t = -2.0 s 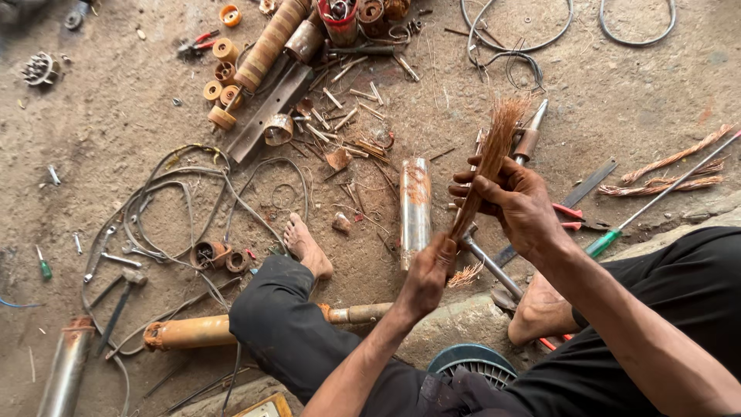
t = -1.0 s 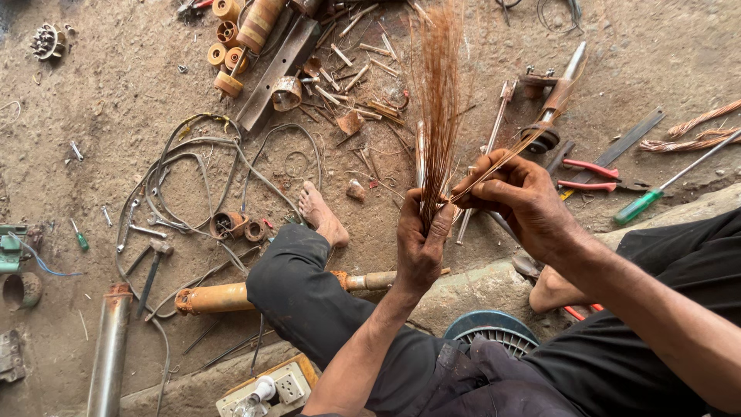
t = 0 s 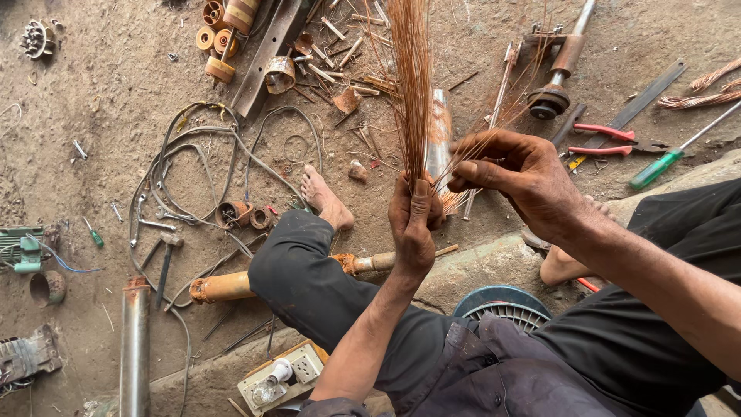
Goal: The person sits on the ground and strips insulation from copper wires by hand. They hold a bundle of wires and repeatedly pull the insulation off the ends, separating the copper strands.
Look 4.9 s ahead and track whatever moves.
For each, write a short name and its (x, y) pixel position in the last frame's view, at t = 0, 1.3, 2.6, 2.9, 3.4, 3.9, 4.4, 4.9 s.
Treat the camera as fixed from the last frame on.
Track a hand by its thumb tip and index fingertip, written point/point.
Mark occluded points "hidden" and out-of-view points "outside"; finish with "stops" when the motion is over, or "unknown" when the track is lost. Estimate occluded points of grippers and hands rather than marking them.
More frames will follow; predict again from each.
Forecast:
right hand: (470, 167)/(456, 152) (470, 169)/(455, 154) (472, 161)/(458, 158) (476, 155)/(468, 152) (483, 149)/(472, 143) stops

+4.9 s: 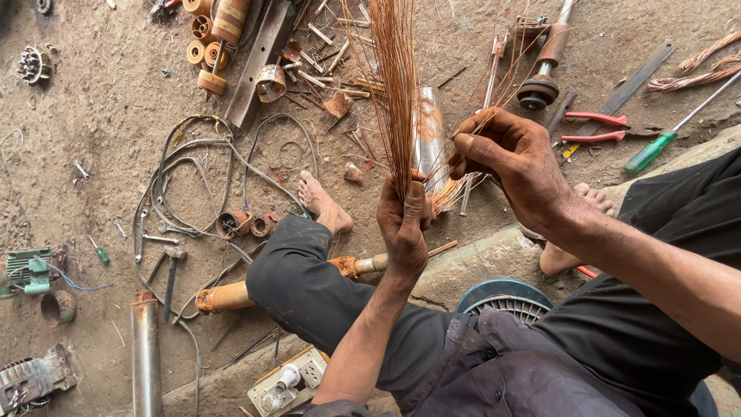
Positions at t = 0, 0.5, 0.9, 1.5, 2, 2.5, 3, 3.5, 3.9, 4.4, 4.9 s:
bundle of copper wire strands: (401, 127) (410, 128) (424, 132) (426, 132) (422, 132) (424, 133) (427, 135) (421, 134) (419, 135) (402, 134) (414, 136)
left hand: (415, 190)/(423, 179) (419, 185)/(428, 181) (430, 189)/(435, 181) (425, 188)/(435, 175) (423, 189)/(434, 176) (427, 191)/(433, 181) (429, 194)/(435, 186) (428, 193)/(432, 183) (426, 194)/(433, 179) (411, 191)/(421, 177) (407, 192)/(429, 200)
right hand: (464, 143)/(457, 139) (477, 130)/(471, 118) (448, 162)/(440, 148) (452, 157)/(449, 150) (451, 157)/(448, 153) (448, 160)/(446, 151) (449, 156)/(443, 150) (450, 158)/(445, 151) (453, 159)/(446, 153) (459, 156)/(450, 155) (461, 155)/(444, 176)

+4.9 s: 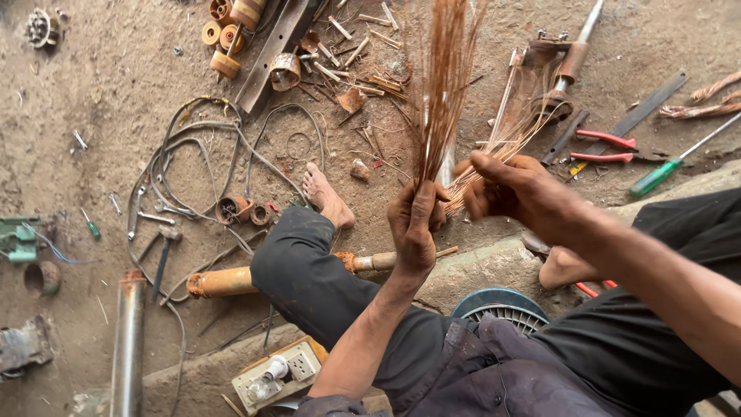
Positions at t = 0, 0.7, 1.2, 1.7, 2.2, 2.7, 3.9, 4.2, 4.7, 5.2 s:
bundle of copper wire strands: (437, 134) (464, 138) (459, 140) (453, 141) (450, 141) (453, 140) (448, 134) stops
left hand: (424, 189)/(445, 199) (445, 195)/(462, 205) (440, 192)/(459, 201) (438, 192)/(457, 199) (436, 192)/(455, 201) stops
right hand: (482, 157)/(462, 177) (494, 143)/(490, 133) (501, 140)/(488, 132) (505, 137)/(488, 129) (504, 141)/(489, 124) (522, 125)/(510, 114) (523, 124)/(505, 110) (522, 127)/(502, 111) stops

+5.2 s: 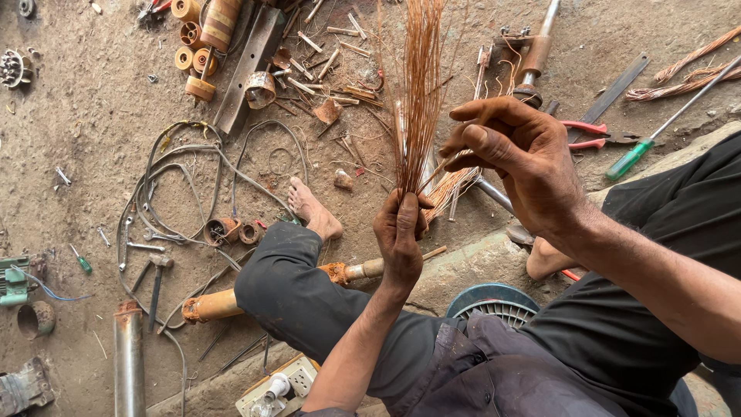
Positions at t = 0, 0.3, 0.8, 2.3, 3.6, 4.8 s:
bundle of copper wire strands: (416, 141) (426, 143) (442, 145) (426, 144) stops
left hand: (407, 199)/(427, 207) (414, 201)/(432, 193) (423, 205)/(441, 192) (414, 201)/(430, 187) stops
right hand: (479, 135)/(459, 119) (496, 109)/(473, 104) (471, 131)/(467, 129) (477, 134)/(462, 123) (469, 151)/(462, 128) (476, 142)/(465, 127)

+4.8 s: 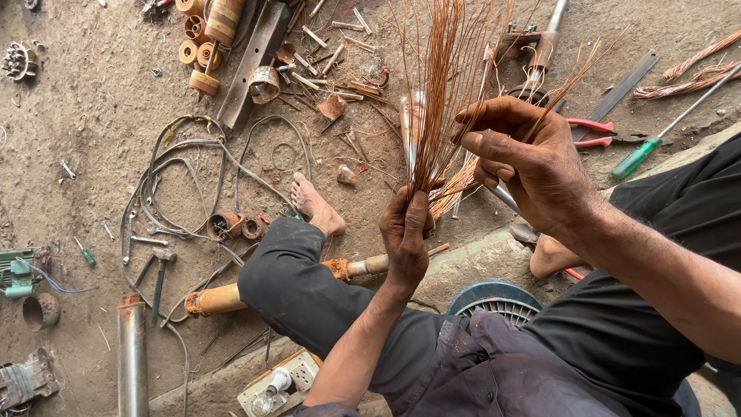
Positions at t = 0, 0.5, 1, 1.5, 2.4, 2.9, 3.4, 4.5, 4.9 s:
bundle of copper wire strands: (431, 141) (430, 141) (431, 142) (433, 143) (443, 165) (417, 173) (392, 182) (429, 135) (420, 136)
left hand: (418, 198)/(435, 185) (418, 199)/(434, 185) (418, 198)/(434, 185) (421, 200)/(438, 187) (390, 191)/(390, 174) (364, 233)/(356, 213) (424, 197)/(407, 171) (419, 192)/(433, 202) (414, 193)/(429, 204)
right hand: (482, 139)/(471, 123) (478, 143)/(469, 123) (479, 142)/(470, 122) (477, 139)/(476, 129) (425, 137)/(429, 134) unknown

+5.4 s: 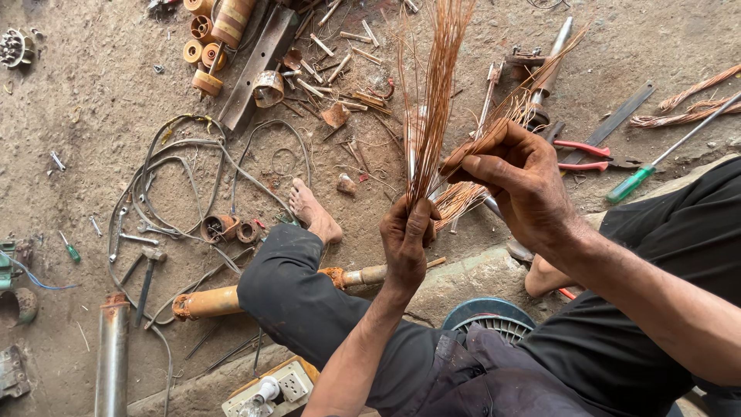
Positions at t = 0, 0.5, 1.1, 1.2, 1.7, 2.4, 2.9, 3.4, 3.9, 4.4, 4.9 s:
bundle of copper wire strands: (430, 151) (430, 151) (422, 152) (423, 152) (423, 149) (421, 151) (422, 152) (421, 153) (425, 152) (434, 154) (444, 159)
right hand: (474, 161)/(476, 155) (485, 148)/(483, 137) (489, 147)/(475, 127) (488, 147)/(475, 127) (491, 145)/(473, 126) (491, 145)/(471, 128) (488, 148)/(474, 133) (489, 148)/(477, 134) (489, 149)/(478, 134) (479, 157)/(475, 132) (467, 167)/(459, 155)

